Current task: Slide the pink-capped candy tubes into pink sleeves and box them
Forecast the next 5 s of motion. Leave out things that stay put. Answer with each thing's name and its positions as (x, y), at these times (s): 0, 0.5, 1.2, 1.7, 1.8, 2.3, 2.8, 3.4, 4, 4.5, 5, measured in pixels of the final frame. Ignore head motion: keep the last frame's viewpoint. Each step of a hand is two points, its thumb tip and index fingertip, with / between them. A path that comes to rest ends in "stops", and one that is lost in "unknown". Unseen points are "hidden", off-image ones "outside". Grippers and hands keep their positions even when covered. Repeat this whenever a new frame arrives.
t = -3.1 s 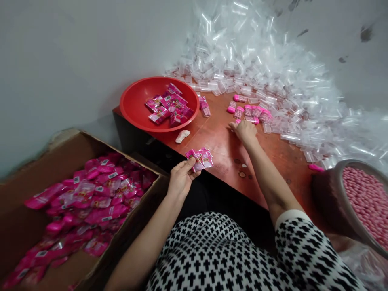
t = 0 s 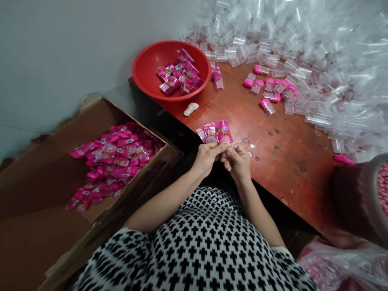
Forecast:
pink-capped candy tube: (226, 141) (219, 145) (216, 138) (217, 138) (214, 138) hidden hidden hidden hidden hidden hidden
pink printed sleeve: (223, 132) (213, 135) (217, 127) (215, 132) (212, 132) hidden hidden hidden hidden hidden hidden
pink-capped candy tube: (267, 107) (267, 107) (267, 107) (267, 107) (267, 107) (267, 107) (267, 107) (267, 107) (266, 105) (242, 133) (227, 144)
pink printed sleeve: hidden hidden hidden hidden hidden hidden hidden (212, 137) (213, 143) (213, 131) (220, 129)
left hand: (231, 143)/(227, 152) (219, 144)/(220, 147) (210, 134)/(215, 137) (219, 138)/(219, 146) (216, 138)/(218, 144) (194, 135)/(195, 128) (213, 132)/(215, 132) (211, 138)/(214, 141) (217, 140)/(213, 142) (211, 127)/(212, 129) (220, 128)/(219, 131)
right hand: (226, 147)/(228, 151) (224, 150)/(227, 150) (219, 148)/(225, 143) (218, 149)/(222, 147) (215, 148)/(220, 146) (224, 144)/(225, 145) (225, 137)/(226, 136) (216, 134)/(222, 128) (267, 106)/(270, 107) (241, 136)/(243, 141) (224, 149)/(226, 150)

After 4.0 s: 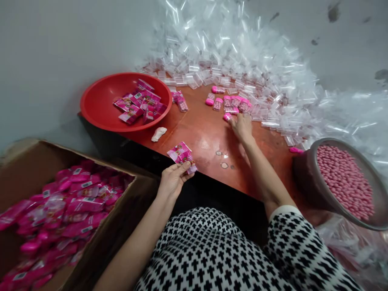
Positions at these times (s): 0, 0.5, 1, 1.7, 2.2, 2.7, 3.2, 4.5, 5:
pink-capped candy tube: (229, 119) (213, 149) (201, 163) (203, 161) (202, 161) (201, 163) (199, 163) (219, 151) (205, 169)
pink printed sleeve: (188, 164) (186, 153) (191, 150) (195, 145) (193, 147) (191, 146) (190, 146) (195, 163) (194, 158)
left hand: (191, 161)/(188, 163) (183, 149)/(184, 151) (190, 149)/(191, 152) (203, 154)/(201, 159) (203, 153)/(201, 159) (201, 152)/(199, 161) (198, 149)/(195, 157) (191, 155)/(191, 158) (187, 152)/(188, 155)
right hand: (230, 119)/(233, 119) (212, 152)/(216, 156) (199, 168)/(202, 169) (202, 166)/(202, 170) (200, 166)/(201, 170) (199, 167)/(202, 172) (198, 168)/(200, 173) (218, 154)/(225, 151) (205, 171)/(206, 178)

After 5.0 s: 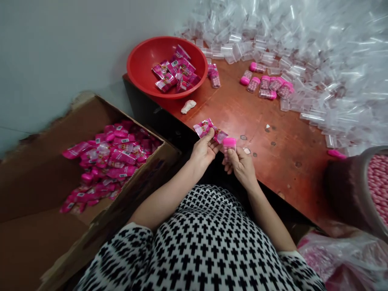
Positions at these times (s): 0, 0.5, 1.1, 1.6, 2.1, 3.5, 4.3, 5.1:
pink printed sleeve: (218, 136) (220, 136) (222, 129) (229, 130) (225, 129) hidden hidden hidden
pink printed sleeve: hidden hidden hidden hidden hidden hidden (209, 124) (202, 128)
pink-capped candy tube: (267, 94) (267, 94) (267, 94) (267, 94) (267, 94) (267, 94) (248, 112) (247, 123)
left hand: (213, 129)/(214, 131) (215, 127)/(216, 131) (230, 135)/(224, 140) (237, 143)/(230, 149) (233, 138)/(228, 143) (143, 126)/(164, 124) (207, 134)/(205, 123) (197, 117)/(197, 111)
right hand: (229, 149)/(227, 157) (231, 147)/(229, 155) (228, 147)/(226, 152) (231, 148)/(226, 153) (231, 148)/(230, 148) (253, 100)/(255, 102) (238, 116)/(243, 103) (205, 147)/(205, 135)

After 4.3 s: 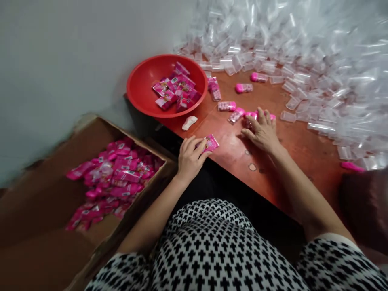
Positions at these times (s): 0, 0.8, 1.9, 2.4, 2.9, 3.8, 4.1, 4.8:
pink printed sleeve: (211, 143) (204, 147) (208, 142) (208, 141) (207, 139) (207, 139) (215, 141) (221, 154)
pink-capped candy tube: (251, 125) (251, 137) stops
left hand: (209, 151)/(206, 140) (198, 134)/(198, 127) (211, 144)/(209, 136) (209, 137)/(209, 137) (208, 136)/(209, 133) (208, 144)/(208, 136) (213, 144)/(214, 137) (225, 149)/(218, 152)
right hand: (241, 130)/(246, 116) (208, 168)/(208, 154) (229, 154)/(225, 148) (223, 153)/(219, 149) (216, 144)/(218, 137) (222, 145)/(220, 143) (221, 144)/(224, 135) (247, 124)/(257, 123)

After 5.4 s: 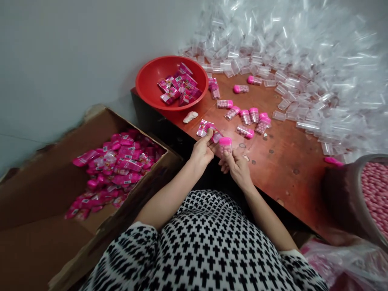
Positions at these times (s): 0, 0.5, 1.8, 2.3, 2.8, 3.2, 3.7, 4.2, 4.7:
pink printed sleeve: (216, 136) (222, 130) (229, 128) (228, 133) (227, 133) (216, 134) (225, 137) (223, 139) (218, 140)
left hand: (213, 128)/(213, 132) (227, 132)/(223, 133) (235, 138)/(230, 144) (234, 142)/(230, 150) (232, 143)/(228, 150) (230, 141)/(227, 146) (220, 142)/(225, 152) (224, 145)/(223, 155) (226, 144)/(220, 153)

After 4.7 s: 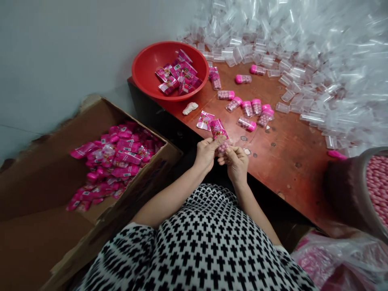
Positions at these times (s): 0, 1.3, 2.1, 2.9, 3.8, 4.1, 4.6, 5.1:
pink-capped candy tube: (222, 143) (225, 142) (221, 143) (216, 136) (223, 143) hidden hidden hidden
pink printed sleeve: (218, 131) (225, 133) (221, 135) (216, 130) (222, 138) hidden hidden hidden
left hand: (227, 135)/(220, 145) (224, 139)/(223, 150) (227, 148)/(227, 145) (220, 142)/(224, 140) (228, 148)/(227, 153) (134, 144)/(153, 134) (207, 122)/(209, 119) (206, 120)/(208, 121)
right hand: (227, 147)/(227, 149) (223, 152)/(225, 157) (230, 146)/(227, 147) (224, 154)/(225, 150) (223, 149)/(230, 150) (217, 147)/(221, 148) (219, 147)/(221, 152) (221, 147)/(223, 151)

